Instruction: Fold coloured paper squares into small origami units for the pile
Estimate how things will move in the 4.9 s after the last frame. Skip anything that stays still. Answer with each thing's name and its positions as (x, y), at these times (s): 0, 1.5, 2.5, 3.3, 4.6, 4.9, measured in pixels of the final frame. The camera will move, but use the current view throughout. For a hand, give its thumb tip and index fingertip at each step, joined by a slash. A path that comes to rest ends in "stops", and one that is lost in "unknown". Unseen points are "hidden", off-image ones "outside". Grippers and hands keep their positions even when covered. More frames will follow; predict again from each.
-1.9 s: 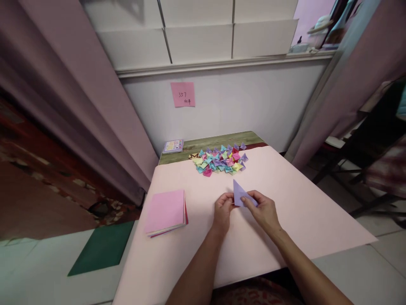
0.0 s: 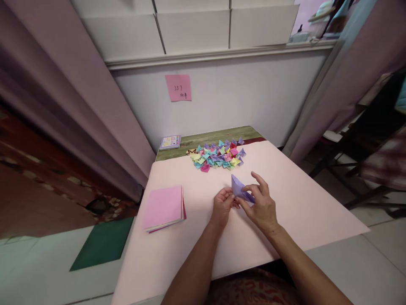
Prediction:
right hand: (241, 196)/(244, 192) (247, 205)/(239, 197) (241, 189)/(243, 186) (239, 193)/(241, 180) (241, 192)/(242, 189) (244, 196)/(241, 196)

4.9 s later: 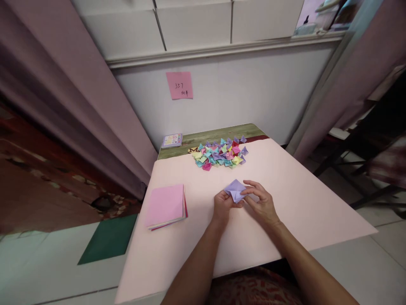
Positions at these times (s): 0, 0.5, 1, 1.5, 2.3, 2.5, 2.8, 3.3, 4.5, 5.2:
lavender origami paper: (235, 190) (238, 189) (237, 192) (242, 193) (244, 196) (242, 196) (239, 192) (238, 192) (243, 197) (241, 194)
left hand: (239, 194)/(238, 191) (229, 187)/(239, 192) (234, 191)/(231, 187) (237, 194)/(234, 183) (242, 198)/(241, 196) (241, 197)/(239, 195) (244, 197)/(242, 197) (243, 197)/(238, 193) (244, 197)/(240, 195) (245, 198)/(242, 198)
right hand: (245, 195)/(242, 195) (242, 194)/(244, 192) (241, 197)/(241, 190) (247, 194)/(248, 188) (246, 196)/(245, 194) (245, 196)/(244, 196) (245, 194)/(244, 189) (246, 194)/(244, 193) (245, 196)/(246, 196) (244, 195)/(245, 190)

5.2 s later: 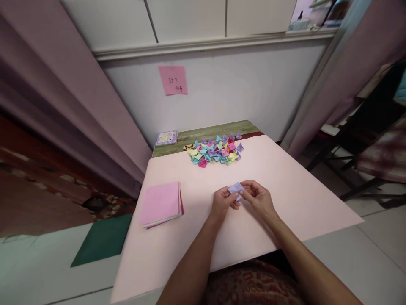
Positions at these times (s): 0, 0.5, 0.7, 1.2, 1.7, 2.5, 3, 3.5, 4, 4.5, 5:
left hand: (240, 194)/(238, 194) (241, 194)/(241, 196) (239, 193)/(240, 195) (240, 192)/(239, 195) (238, 190)/(239, 196) (237, 191)/(238, 192) (237, 192)/(239, 192) (237, 190)/(237, 191) (237, 191)/(238, 194) (237, 192)/(234, 189) (237, 190)/(233, 187)
right hand: (240, 191)/(241, 186) (237, 193)/(236, 189) (238, 192)/(237, 190) (239, 191)/(239, 190) (239, 188)/(240, 191) (243, 192)/(237, 193) (240, 192)/(240, 191) (240, 189)/(240, 189) (242, 189)/(242, 190) (240, 191)/(241, 190) (240, 190)/(241, 185)

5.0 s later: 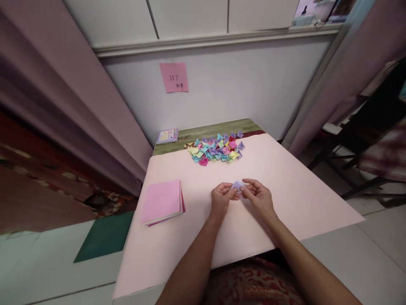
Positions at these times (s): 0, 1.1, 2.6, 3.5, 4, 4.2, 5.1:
left hand: (238, 188)/(234, 185) (238, 191)/(235, 191) (238, 191)/(237, 189) (240, 191)/(235, 186) (236, 187)/(236, 193) (236, 187)/(238, 192) (242, 193)/(240, 194)

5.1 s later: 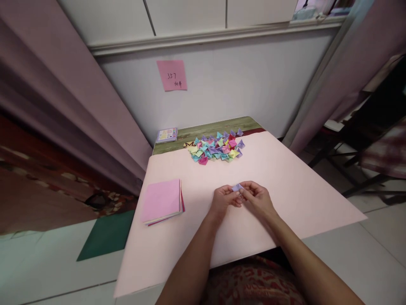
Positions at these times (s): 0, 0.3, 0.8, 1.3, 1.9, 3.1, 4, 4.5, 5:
lavender origami paper: (237, 188) (237, 189) (239, 187) (237, 188) (235, 193) (232, 194) (230, 194) (230, 194) (227, 164)
left hand: (241, 192)/(239, 193) (241, 194)/(240, 193) (239, 190)/(240, 191) (238, 188)/(237, 191) (234, 188)/(232, 192) (229, 189)/(228, 190) (222, 193)/(228, 190) (224, 191)/(228, 186) (216, 183)/(215, 179)
right hand: (239, 189)/(239, 187) (241, 196)/(238, 192) (239, 191)/(239, 185) (240, 189)/(238, 189) (237, 192)/(235, 192) (235, 196)/(233, 192) (234, 199)/(233, 201) (233, 199)/(233, 203) (232, 170)/(232, 172)

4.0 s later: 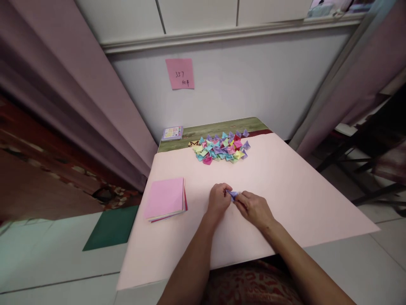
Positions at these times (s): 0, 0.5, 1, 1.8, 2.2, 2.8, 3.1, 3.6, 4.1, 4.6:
lavender origami paper: (233, 195) (234, 195) (232, 165) hidden hidden hidden hidden hidden hidden hidden
pink paper square: (166, 198) (166, 198) (166, 198) (166, 198) (166, 198) (162, 196) (160, 197) (182, 181) (238, 187) (235, 188)
left hand: (226, 194)/(232, 191) (227, 192)/(232, 187) (220, 183)/(219, 179) (196, 199)/(194, 192) (184, 200)/(172, 198) (174, 200)/(172, 201) (167, 202)/(169, 204) (188, 193)/(191, 191) (226, 198)/(226, 182) (226, 195)/(226, 188)
right hand: (237, 201)/(237, 203) (237, 200)/(237, 204) (237, 171)/(236, 173) (243, 181)/(242, 182) (244, 182)/(243, 183) (245, 182)/(244, 182) (245, 182)/(244, 182) (245, 182)/(242, 177) (249, 183)/(242, 174) (250, 183)/(244, 170)

